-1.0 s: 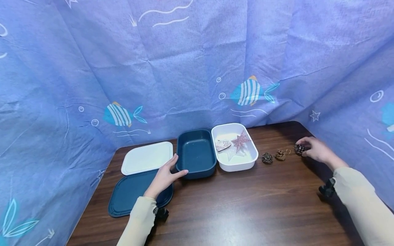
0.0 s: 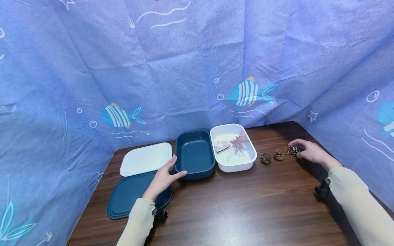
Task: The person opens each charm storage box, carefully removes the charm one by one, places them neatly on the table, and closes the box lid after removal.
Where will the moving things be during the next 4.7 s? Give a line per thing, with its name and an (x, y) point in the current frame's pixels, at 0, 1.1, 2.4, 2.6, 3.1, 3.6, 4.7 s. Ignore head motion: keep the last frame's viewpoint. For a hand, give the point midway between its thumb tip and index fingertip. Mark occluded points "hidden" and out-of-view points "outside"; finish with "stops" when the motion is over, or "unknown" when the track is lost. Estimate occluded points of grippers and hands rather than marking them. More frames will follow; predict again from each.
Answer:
right hand: (295, 151) (292, 144) (251, 129) (246, 132) (243, 141) (244, 147) (243, 147)

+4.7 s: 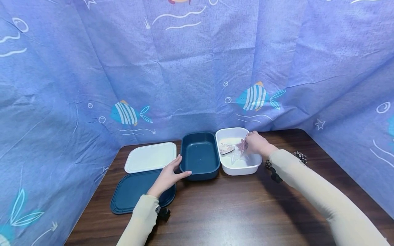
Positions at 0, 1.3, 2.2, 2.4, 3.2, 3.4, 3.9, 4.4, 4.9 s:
pink glitter star ornament: (243, 146) (259, 129) (245, 155) (241, 164) (232, 191) (231, 195) (233, 198) stops
right hand: (249, 150) (264, 132) (253, 159) (248, 168) (238, 193) (237, 195) (237, 199) stops

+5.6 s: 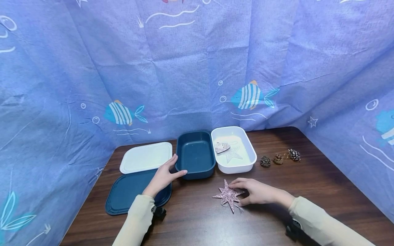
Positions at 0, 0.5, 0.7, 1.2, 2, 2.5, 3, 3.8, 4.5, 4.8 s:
right hand: (234, 197) (234, 187) (234, 176) (237, 140) (227, 112) (228, 121) (226, 136) (225, 152) (224, 143) (222, 143)

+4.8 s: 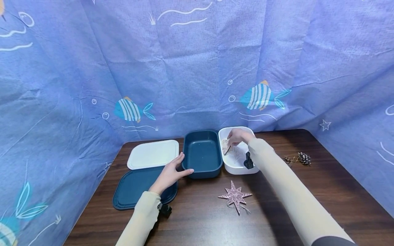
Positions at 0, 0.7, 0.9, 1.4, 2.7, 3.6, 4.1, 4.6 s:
pale wooden heart ornament: (227, 147) (227, 147) (227, 147) (228, 144) (240, 124) (266, 137) (270, 155) (270, 171)
right hand: (229, 143) (227, 144) (227, 144) (230, 140) (244, 117) (268, 128) (272, 147) (273, 164)

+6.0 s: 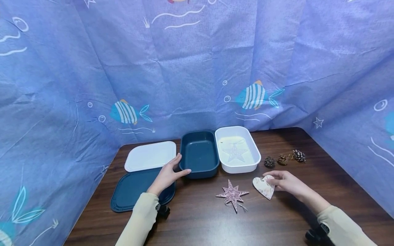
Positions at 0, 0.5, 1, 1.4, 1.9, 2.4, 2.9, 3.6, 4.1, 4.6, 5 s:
right hand: (266, 181) (267, 182) (267, 183) (267, 184) (267, 183) (268, 182) (272, 164) (260, 124) (245, 120) (237, 129) (236, 134)

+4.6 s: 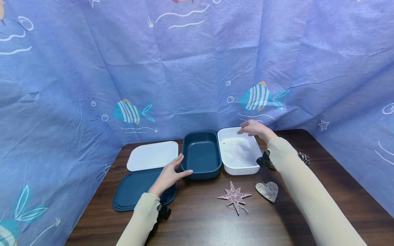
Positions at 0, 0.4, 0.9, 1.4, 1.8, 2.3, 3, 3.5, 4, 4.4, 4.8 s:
white star ornament: (238, 154) (238, 154) (238, 154) (238, 154) (238, 154) (238, 154) (237, 155) (237, 156) (236, 155) (235, 154) (236, 146)
right hand: (240, 130) (239, 135) (239, 142) (238, 152) (238, 151) (237, 153) (234, 155) (232, 153) (231, 155) (231, 151) (230, 139)

